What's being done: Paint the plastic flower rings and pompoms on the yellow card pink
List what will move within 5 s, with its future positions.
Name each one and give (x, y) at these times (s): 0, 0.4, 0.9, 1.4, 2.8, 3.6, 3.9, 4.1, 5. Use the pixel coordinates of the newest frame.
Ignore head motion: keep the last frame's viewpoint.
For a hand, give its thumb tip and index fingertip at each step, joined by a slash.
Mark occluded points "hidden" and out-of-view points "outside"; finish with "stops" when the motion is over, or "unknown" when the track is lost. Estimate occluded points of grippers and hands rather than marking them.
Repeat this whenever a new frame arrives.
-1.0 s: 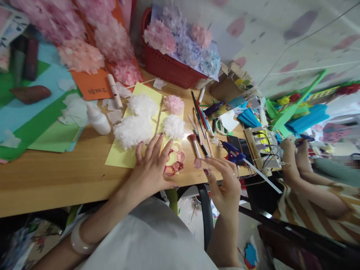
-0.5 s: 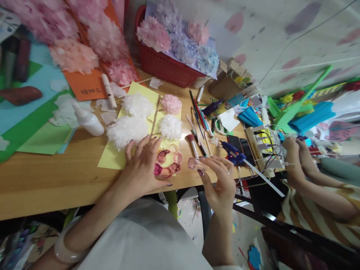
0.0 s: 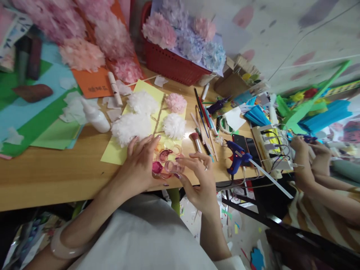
round pink sponge dabber with clear handle: (173, 167) (199, 155) (166, 166) (162, 168) (158, 170) (193, 149) (185, 149) (183, 151) (181, 149)
left hand: (170, 178)/(162, 137) (167, 179)/(161, 138) (168, 176)/(160, 137) (170, 178)/(161, 138) (170, 177)/(160, 139) (162, 175)/(161, 140) (170, 177)/(167, 140) (171, 174)/(167, 139) (170, 173)/(166, 140)
right hand: (181, 171)/(176, 163) (204, 162)/(205, 153) (175, 170)/(167, 163) (171, 172)/(163, 165) (167, 171)/(158, 164) (200, 152)/(200, 145) (193, 153)/(188, 147) (190, 154)/(184, 148) (189, 153)/(180, 147)

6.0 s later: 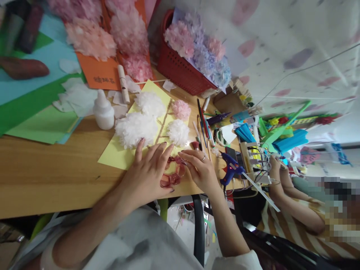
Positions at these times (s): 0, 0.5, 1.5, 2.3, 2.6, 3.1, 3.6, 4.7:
round pink sponge dabber with clear handle: (180, 160) (180, 160) (187, 161) (186, 161) (182, 160) (191, 159) (182, 162) (178, 170)
makeup brush with white handle: (195, 146) (195, 146) (195, 146) (195, 146) (195, 146) (195, 146) (195, 146) (206, 154)
left hand: (171, 181)/(175, 147) (171, 183)/(174, 148) (172, 183)/(173, 148) (172, 182)/(174, 148) (172, 182)/(174, 148) (171, 183)/(174, 149) (171, 183)/(175, 149) (189, 181)/(182, 161)
right hand: (189, 161)/(178, 155) (189, 164)/(179, 156) (194, 161)/(185, 157) (191, 162)/(186, 156) (191, 163)/(186, 156) (193, 163)/(188, 156) (192, 164)/(188, 157) (213, 167)/(200, 166)

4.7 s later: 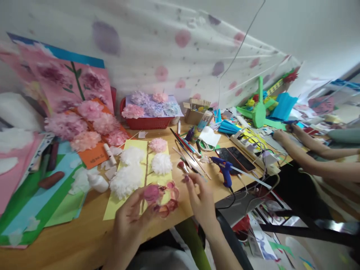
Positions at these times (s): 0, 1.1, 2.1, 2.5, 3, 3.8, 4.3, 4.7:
round pink sponge dabber with clear handle: (151, 194) (142, 195) (144, 182) (142, 183) (143, 181) (143, 179) (126, 190) (122, 198)
makeup brush with white handle: (184, 169) hidden (166, 172) (165, 176) (167, 186) (162, 181) (167, 181) (146, 133)
left hand: (157, 199)/(156, 186) (138, 198)/(138, 187) (141, 184)/(139, 178) (139, 191)/(138, 181) (139, 190)/(142, 178) (141, 187)/(141, 176) (125, 190)/(120, 186) (120, 202)/(117, 197)

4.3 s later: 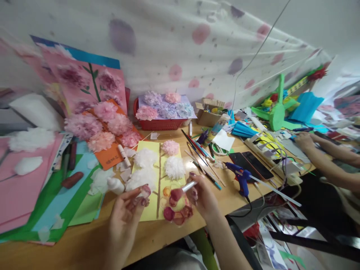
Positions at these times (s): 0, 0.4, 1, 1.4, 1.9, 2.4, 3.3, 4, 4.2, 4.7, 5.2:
round pink sponge dabber with clear handle: (142, 197) (138, 204) (138, 206) (138, 205) (148, 207) (151, 210) (135, 203) (144, 207) (140, 209) (154, 205) (154, 209)
makeup brush with white handle: (183, 190) (158, 137) (144, 158) (147, 148) (148, 145) (152, 152) (158, 192) (163, 194) (162, 195) (155, 156) (152, 162)
left hand: (142, 198)/(136, 192) (137, 209)/(132, 202) (136, 210)/(137, 202) (137, 209)/(138, 203) (148, 210)/(148, 206) (151, 214)/(152, 207) (133, 211)/(127, 199) (133, 218)/(142, 226) (136, 215)/(142, 219) (150, 213)/(151, 205) (149, 214)/(153, 206)
right hand: (191, 174)/(194, 185) (157, 129)/(164, 137) (141, 149)/(146, 153) (141, 148)/(145, 152) (144, 144)/(148, 149) (148, 147)/(155, 153) (165, 170)/(167, 184) (162, 178)/(171, 187) (161, 177)/(167, 186) (149, 154)/(157, 157) (145, 154)/(153, 159)

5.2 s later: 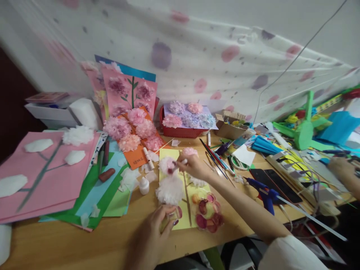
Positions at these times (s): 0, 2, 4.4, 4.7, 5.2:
makeup brush with white handle: (177, 167) (186, 141) hidden (314, 156) (201, 156)
right hand: (172, 158)/(177, 164) (182, 129)/(180, 141) unknown

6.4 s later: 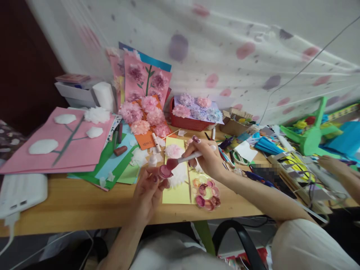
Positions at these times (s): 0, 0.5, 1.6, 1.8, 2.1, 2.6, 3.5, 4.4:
round pink sponge dabber with clear handle: (164, 173) (168, 173) (182, 181) (183, 187) (185, 190) (184, 191) (185, 190) (165, 191)
makeup brush with white handle: (181, 160) (188, 167) (198, 159) (191, 143) (187, 146) (189, 146) (208, 150) (221, 180)
left hand: (157, 174)/(159, 171) (170, 177)/(162, 174) (178, 183)/(176, 179) (181, 190)/(180, 187) (181, 194)/(182, 191) (181, 194)/(182, 192) (182, 193)/(182, 187) (171, 197)/(164, 188)
right hand: (193, 138)/(184, 159) (195, 146)/(188, 168) (197, 156)/(199, 163) (188, 141)/(191, 150) (184, 148)/(189, 157) (184, 148)/(188, 157) (204, 146)/(202, 154) (222, 170)/(223, 184)

